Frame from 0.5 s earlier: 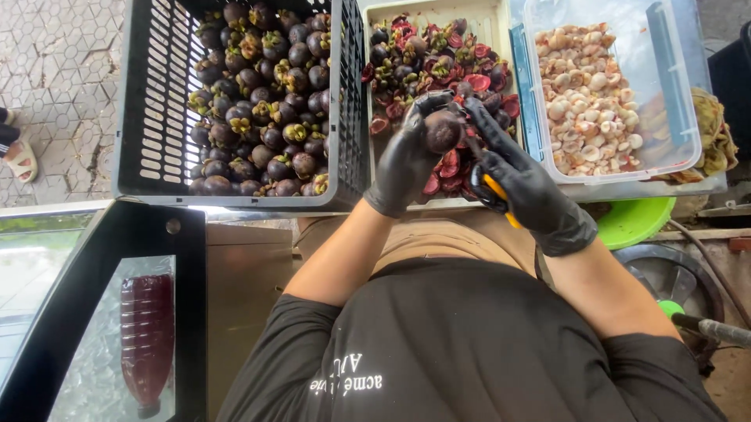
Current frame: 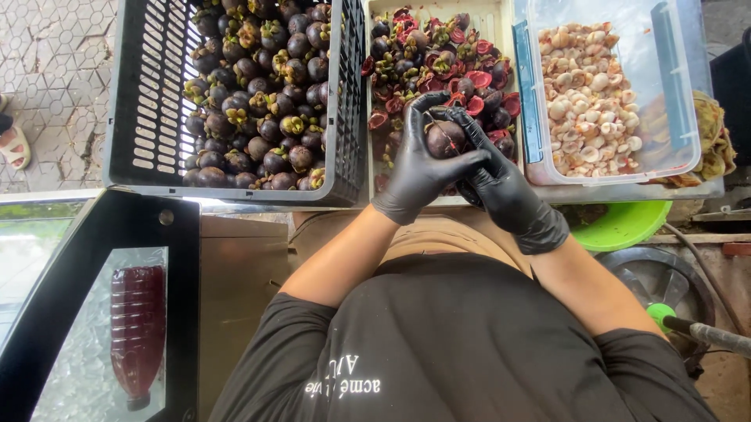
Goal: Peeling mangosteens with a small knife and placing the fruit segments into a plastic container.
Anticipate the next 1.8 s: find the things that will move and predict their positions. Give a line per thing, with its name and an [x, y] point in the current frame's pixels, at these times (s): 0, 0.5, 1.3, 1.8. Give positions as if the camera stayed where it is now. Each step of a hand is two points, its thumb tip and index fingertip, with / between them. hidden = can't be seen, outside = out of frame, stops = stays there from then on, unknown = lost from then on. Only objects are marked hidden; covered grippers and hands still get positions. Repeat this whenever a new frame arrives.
dark purple mangosteen: [444, 140] [448, 138] [417, 120] [425, 120]
small knife with yellow handle: [472, 176] [464, 151] [456, 122] hidden
left hand: [478, 157]/[447, 99] [466, 138]/[455, 120] [372, 94]/[419, 100] [428, 102]/[442, 105]
right hand: [462, 165]/[455, 120] [465, 145]/[452, 116] [457, 96]/[448, 77] [435, 132]/[425, 107]

